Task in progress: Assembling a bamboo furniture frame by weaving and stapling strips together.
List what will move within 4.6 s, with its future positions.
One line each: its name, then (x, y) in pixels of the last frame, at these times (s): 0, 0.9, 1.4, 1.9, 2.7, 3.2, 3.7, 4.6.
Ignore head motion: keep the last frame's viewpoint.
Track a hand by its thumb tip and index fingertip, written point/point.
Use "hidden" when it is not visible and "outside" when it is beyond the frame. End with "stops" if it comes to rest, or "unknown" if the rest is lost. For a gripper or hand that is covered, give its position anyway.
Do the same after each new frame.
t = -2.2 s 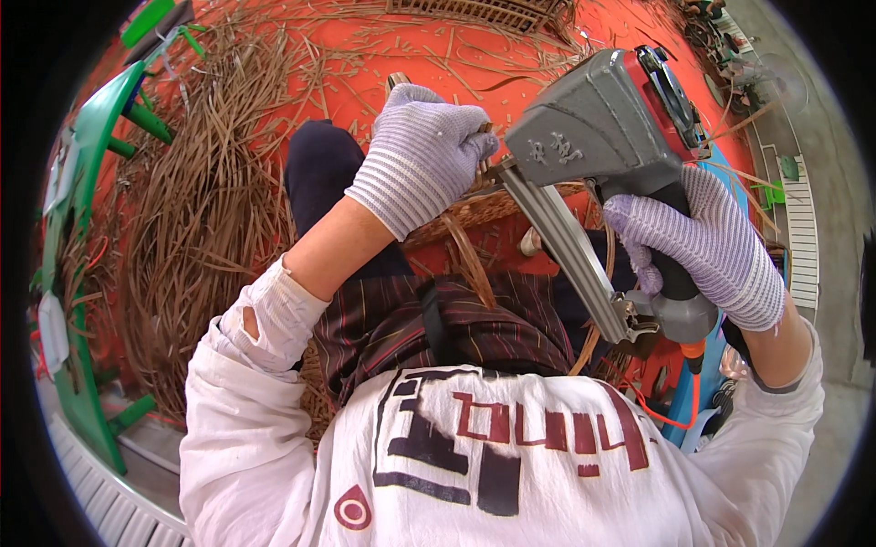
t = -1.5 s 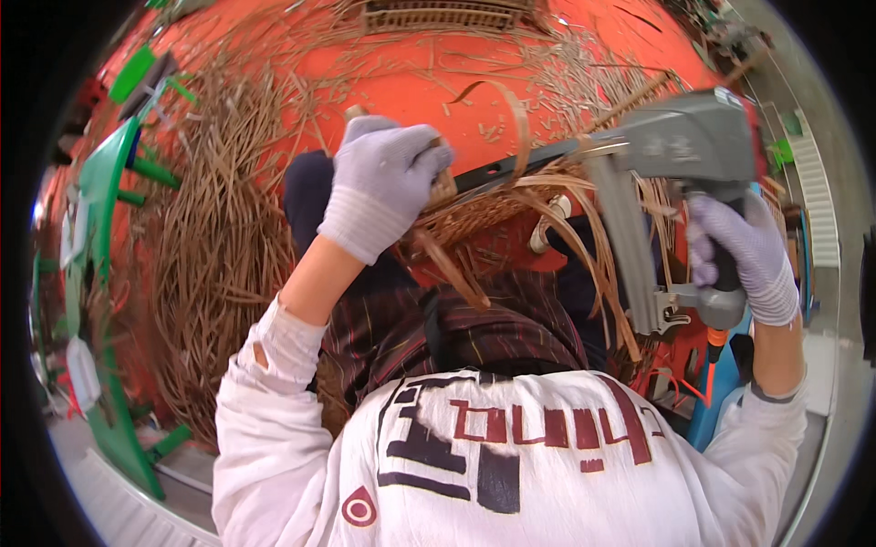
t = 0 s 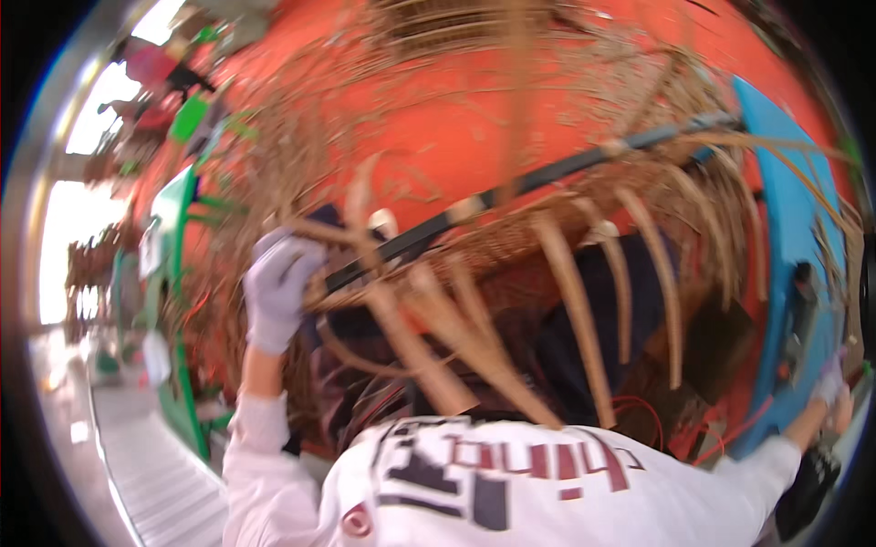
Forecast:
pink-handled shears: (838, 369) (302, 366) (379, 252) (367, 266) (443, 252) (806, 271) (775, 420) hidden
woven bamboo furniture frame: (520, 226) (251, 333) (324, 312) (317, 319) (380, 292) (380, 292) (508, 255) (400, 278)
left hand: (309, 263)/(309, 263) (322, 393)/(326, 366) (304, 266)/(299, 255) (297, 273)/(292, 266) (327, 299)/(305, 270) (274, 275)/(254, 254) (256, 237)/(254, 215) (291, 204)/(284, 190)
right hand: (828, 378)/(831, 363) (268, 418)/(269, 364) (390, 276)/(380, 218) (384, 291)/(367, 241) (404, 292)/(422, 194) (782, 250)/(792, 239) (770, 410)/(771, 428) (341, 366)/(313, 360)

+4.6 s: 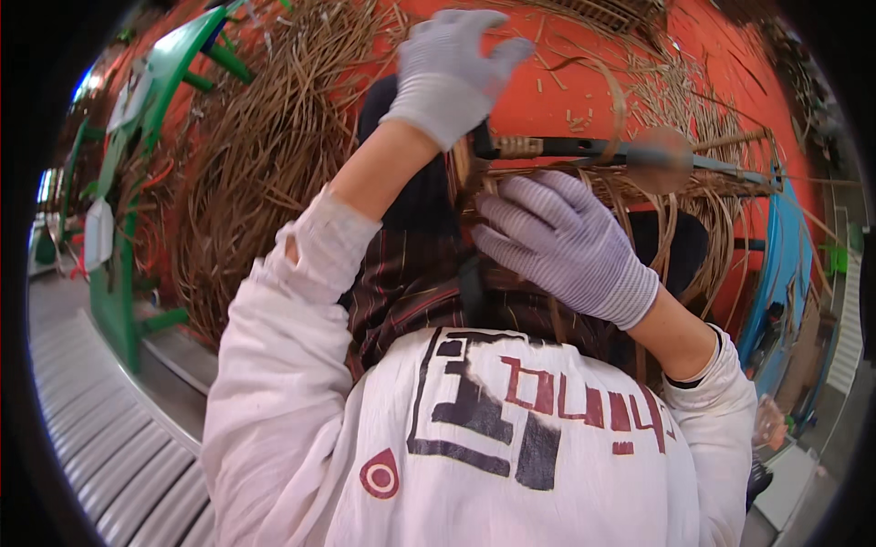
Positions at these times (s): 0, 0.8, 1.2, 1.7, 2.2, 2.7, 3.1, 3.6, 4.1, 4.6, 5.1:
woven bamboo furniture frame: (616, 175) (540, 169) (569, 169) (586, 162) (576, 128) (578, 106) (580, 94) (581, 89) (592, 91) (595, 92) (595, 81)
left hand: (520, 41)/(496, 24) (547, 52)/(538, 45) (530, 39)/(535, 40) (505, 103)/(520, 83) outside outside outside outside outside outside outside
right hand: (527, 240)/(493, 222) (485, 80)/(467, 95) (502, 57)/(487, 72) (516, 9)/(512, 24) (622, 117)/(617, 99) (489, 153)/(490, 143) (475, 112)/(483, 93) (461, 102)/(470, 95) (458, 84)/(474, 68) (470, 72)/(479, 51) (422, 57)/(425, 42)

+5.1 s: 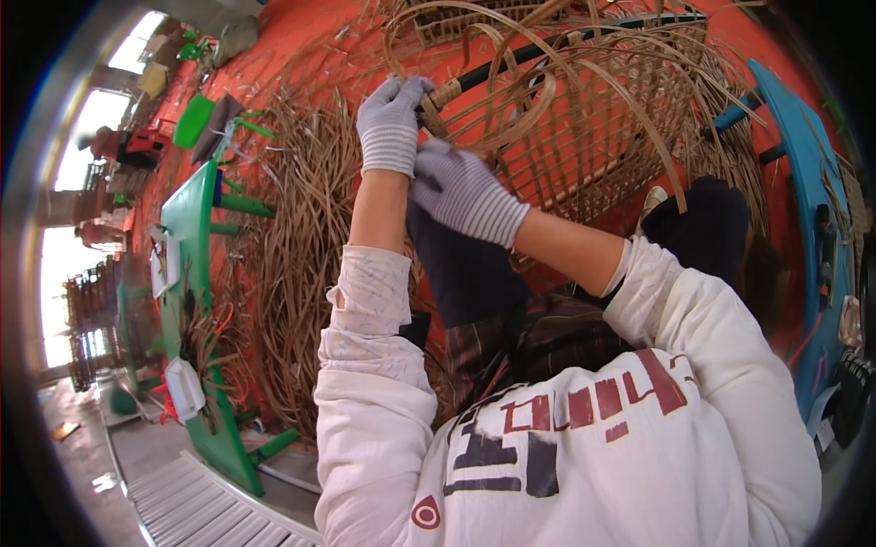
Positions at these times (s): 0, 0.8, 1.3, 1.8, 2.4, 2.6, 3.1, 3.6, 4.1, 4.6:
woven bamboo furniture frame: (568, 126) (548, 122) (521, 132) (499, 157) (502, 163) (501, 164) (503, 169) (508, 174) (515, 184) (517, 185)
left hand: (415, 81)/(427, 89) (386, 57)/(397, 58) (351, 51)/(359, 52) (351, 124)/(356, 122) (420, 185)/(426, 172) (436, 200)/(442, 187) (439, 201)/(442, 190) (456, 216)/(460, 210) (473, 232)/(482, 221) (474, 231)/(482, 225)
right hand: (415, 181)/(409, 164) (484, 158)/(479, 148) (525, 226)/(529, 222) (544, 214)/(551, 213) (504, 222)/(500, 210) (486, 233)/(483, 215) (476, 253)/(471, 243) (510, 250)/(504, 237) (507, 259)/(504, 241) (506, 258)/(504, 241)

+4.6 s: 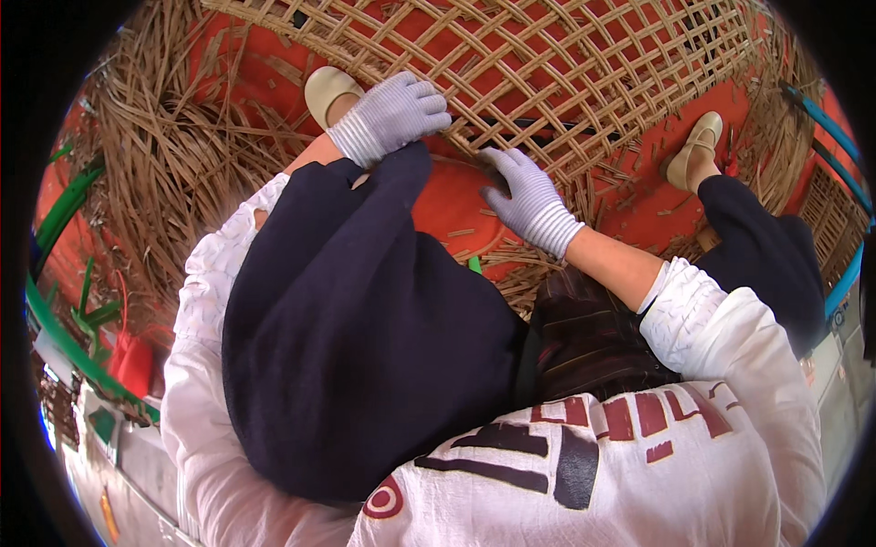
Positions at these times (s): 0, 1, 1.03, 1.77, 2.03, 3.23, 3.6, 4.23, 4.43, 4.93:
woven bamboo furniture frame: (527, 48) (524, 69) (523, 69) (516, 54) (541, 44) outside outside outside hidden (819, 444)
left hand: (426, 130)/(444, 121) (421, 129)/(438, 116) (421, 129)/(437, 116) (398, 115)/(414, 109) (384, 60)/(387, 46) (611, 189)/(598, 178) (316, 44)/(283, 54) outside unknown
right hand: (488, 187)/(486, 150) (518, 215)/(517, 183) (518, 215)/(517, 183) (559, 178)/(557, 159) (661, 208)/(663, 186) (838, 302)/(841, 281) (803, 261)/(807, 237) (762, 211)/(765, 188) (756, 209)/(760, 190) outside

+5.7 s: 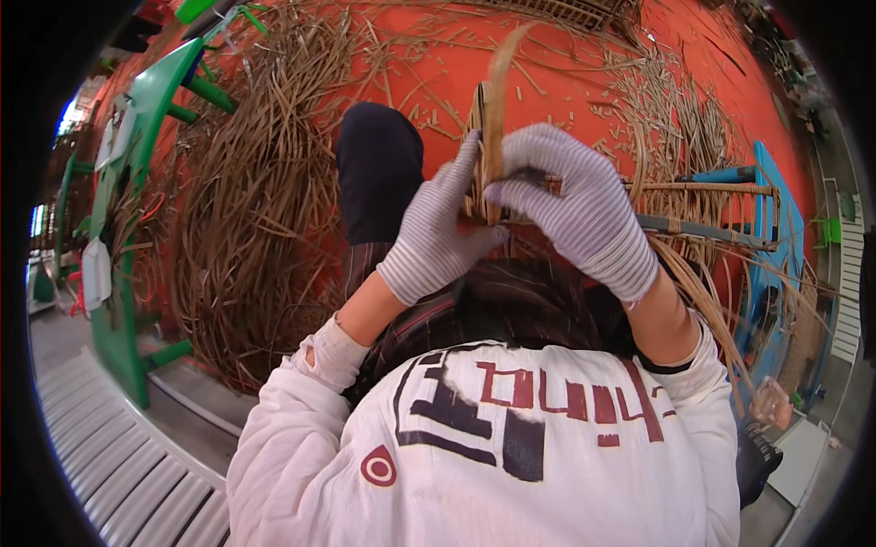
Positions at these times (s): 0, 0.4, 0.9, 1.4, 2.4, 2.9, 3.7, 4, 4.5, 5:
gray pneumatic staple gun: (766, 315) (766, 315) (766, 315) (766, 315) (766, 315) (766, 315) (766, 315) (766, 315) (759, 321) (785, 324)
woven bamboo furniture frame: (609, 219) (597, 195) (628, 201) (628, 198) (629, 201) (622, 201) (622, 191) (642, 206) (632, 184) (646, 180)
left hand: (495, 233)/(476, 132) (496, 165)/(500, 124) (494, 115)/(486, 96) (494, 116)/(498, 110) (515, 57)/(507, 56) (487, 64)/(472, 53) (470, 68)/(467, 54) (433, 53)/(443, 39) (458, 55)/(461, 43) (485, 56)/(481, 39)
right hand: (500, 184)/(498, 165) (510, 125)/(504, 120) (510, 173)/(514, 150) (508, 174)/(510, 145) (489, 168)/(520, 160) (484, 169)/(518, 160) (484, 170)/(485, 133) (629, 237)/(667, 189) (752, 325)/(763, 329) (773, 336)/(784, 334)

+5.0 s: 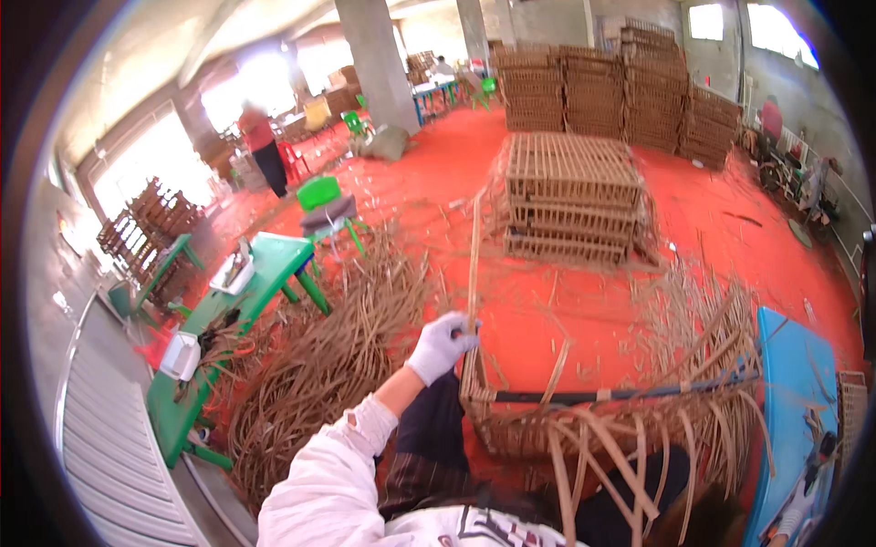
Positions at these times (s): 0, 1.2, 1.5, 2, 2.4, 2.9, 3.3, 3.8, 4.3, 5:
gray pneumatic staple gun: (819, 462) (522, 375) (526, 371) (531, 366) (540, 372) (760, 438) (767, 544) (777, 505) stops
woven bamboo furniture frame: (602, 417) (505, 418) (499, 418) (493, 422) (496, 425) (558, 437) (596, 419) (612, 413) (574, 432) (543, 440)
left hand: (475, 340)/(474, 326) (493, 338)/(481, 335) (493, 339)/(481, 337) (493, 337)/(479, 335) (494, 337)/(480, 334) (471, 341)/(468, 338) (446, 329)/(455, 318) (447, 328)/(438, 330) (446, 343)/(451, 330) (456, 362)/(453, 359)
right hand: (805, 484)/(818, 473) (462, 394)/(481, 410) (462, 388)/(481, 404) (455, 380)/(475, 401) (462, 392)/(475, 402) (744, 448)/(725, 447) outside (791, 505)/(794, 510) unknown

